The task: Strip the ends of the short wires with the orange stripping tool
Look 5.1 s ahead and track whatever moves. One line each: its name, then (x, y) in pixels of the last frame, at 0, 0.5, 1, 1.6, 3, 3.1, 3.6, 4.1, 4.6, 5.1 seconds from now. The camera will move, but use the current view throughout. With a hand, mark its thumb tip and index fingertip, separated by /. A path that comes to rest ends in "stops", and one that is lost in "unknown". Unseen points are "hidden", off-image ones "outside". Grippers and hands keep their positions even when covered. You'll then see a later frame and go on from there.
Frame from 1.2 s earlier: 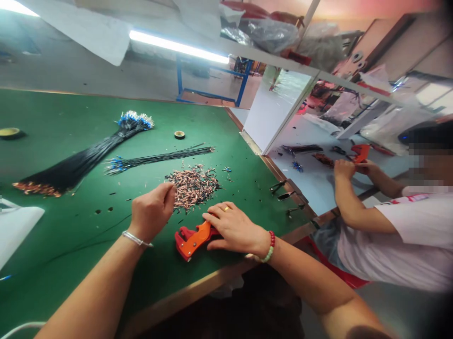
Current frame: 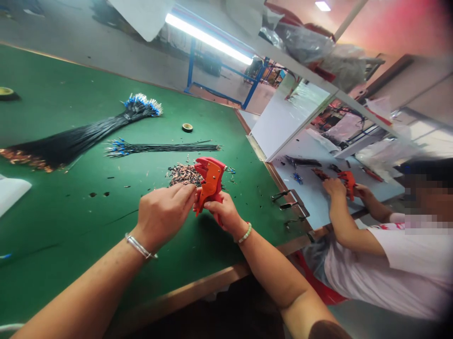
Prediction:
orange wire stripping tool: (210, 187) (210, 186) (210, 188) (227, 180) (215, 197) (216, 195) (219, 194) (219, 190) (220, 192) (221, 195)
single black wire with blue tip: (110, 223) (110, 227) (110, 228) (102, 229) (110, 228) (110, 228) (110, 228) (114, 226) (112, 230) (116, 229)
left hand: (195, 191)/(193, 193) (198, 195)/(195, 196) (198, 195)/(198, 195) (184, 183)/(188, 179) (186, 186)/(190, 186) (185, 186)/(190, 187) (185, 185)/(189, 183) (186, 184)/(186, 185) (182, 180)/(184, 182) (187, 185)/(190, 187)
right hand: (202, 205)/(197, 194) (201, 201)/(202, 204) (201, 200)/(203, 205) (219, 192)/(212, 185) (216, 205)/(194, 208) (217, 202)/(196, 209) (212, 201)/(196, 206) (209, 198)/(202, 202) (219, 201)/(200, 199) (219, 206)/(199, 206)

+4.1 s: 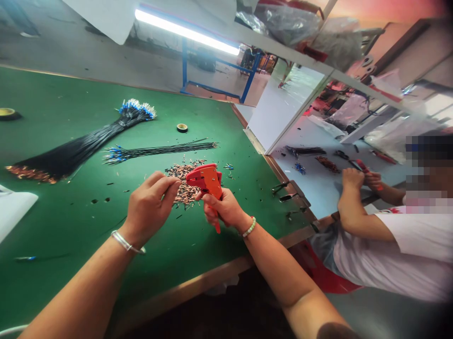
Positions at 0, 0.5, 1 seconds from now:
right hand: (202, 196)/(198, 200) (212, 198)/(196, 198) (211, 203)/(194, 205)

